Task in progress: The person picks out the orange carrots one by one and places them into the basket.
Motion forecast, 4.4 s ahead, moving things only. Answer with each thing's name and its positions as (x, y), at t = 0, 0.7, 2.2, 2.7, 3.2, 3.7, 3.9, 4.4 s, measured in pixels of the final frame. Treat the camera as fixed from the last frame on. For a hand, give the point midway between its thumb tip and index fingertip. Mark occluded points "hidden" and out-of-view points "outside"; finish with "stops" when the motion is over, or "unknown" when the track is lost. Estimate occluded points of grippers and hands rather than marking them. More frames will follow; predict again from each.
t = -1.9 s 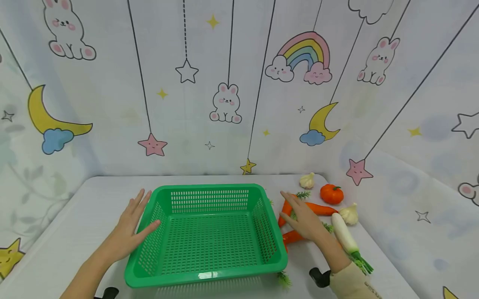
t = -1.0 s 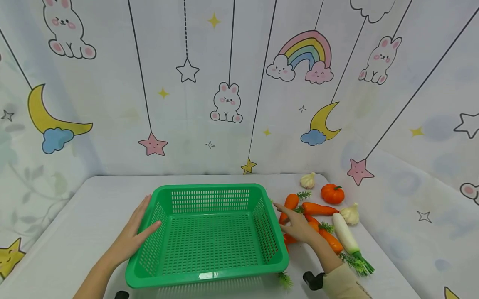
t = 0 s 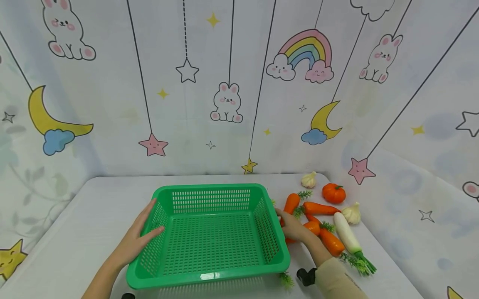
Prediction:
orange carrot with green top: hidden (283, 221) (265, 199) (242, 198) (221, 208) (203, 215) (197, 218) (183, 228)
right hand: (269, 219) (275, 215) (263, 192) (238, 189) (216, 200) (198, 209) (192, 211) (178, 221)

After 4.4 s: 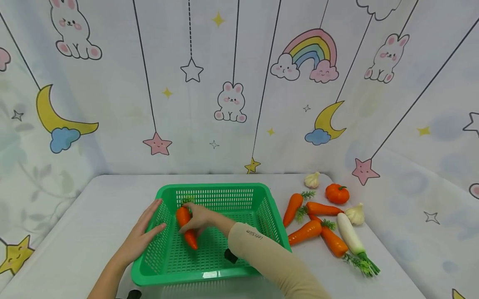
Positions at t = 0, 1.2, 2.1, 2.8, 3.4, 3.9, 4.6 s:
orange carrot with green top: (186, 227) (173, 244) stops
right hand: (182, 219) (173, 227) (183, 208) (223, 196) (256, 197) (278, 197) (289, 201)

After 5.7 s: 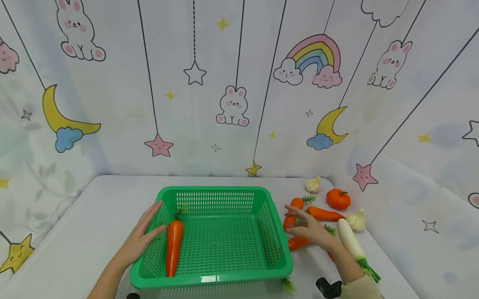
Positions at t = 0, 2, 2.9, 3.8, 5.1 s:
orange carrot with green top: hidden hidden (294, 222) (287, 206) (234, 200)

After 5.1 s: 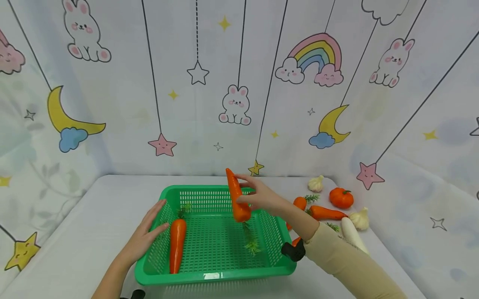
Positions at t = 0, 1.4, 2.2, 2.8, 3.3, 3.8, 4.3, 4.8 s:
orange carrot with green top: (237, 198) (199, 221) (197, 244) stops
right hand: (237, 186) (195, 211) (190, 238) (190, 231) (192, 222) (215, 206) (255, 188) (282, 181)

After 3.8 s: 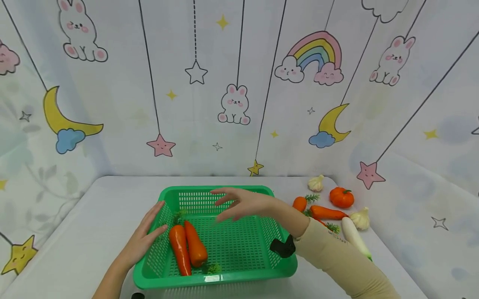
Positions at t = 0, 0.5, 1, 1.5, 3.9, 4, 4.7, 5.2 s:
orange carrot with green top: (298, 207) (298, 207) (298, 207) (298, 207) (296, 204) (295, 201) (271, 196) (249, 202)
right hand: (214, 207) (255, 189) (282, 181) (294, 184) (295, 195) (294, 192) (270, 186) (245, 195)

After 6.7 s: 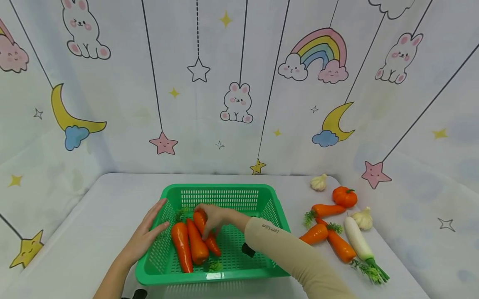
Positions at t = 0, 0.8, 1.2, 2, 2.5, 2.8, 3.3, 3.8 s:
right hand: (199, 226) (201, 227) (205, 218) (225, 198) (258, 179) (278, 178) (305, 189) (330, 197)

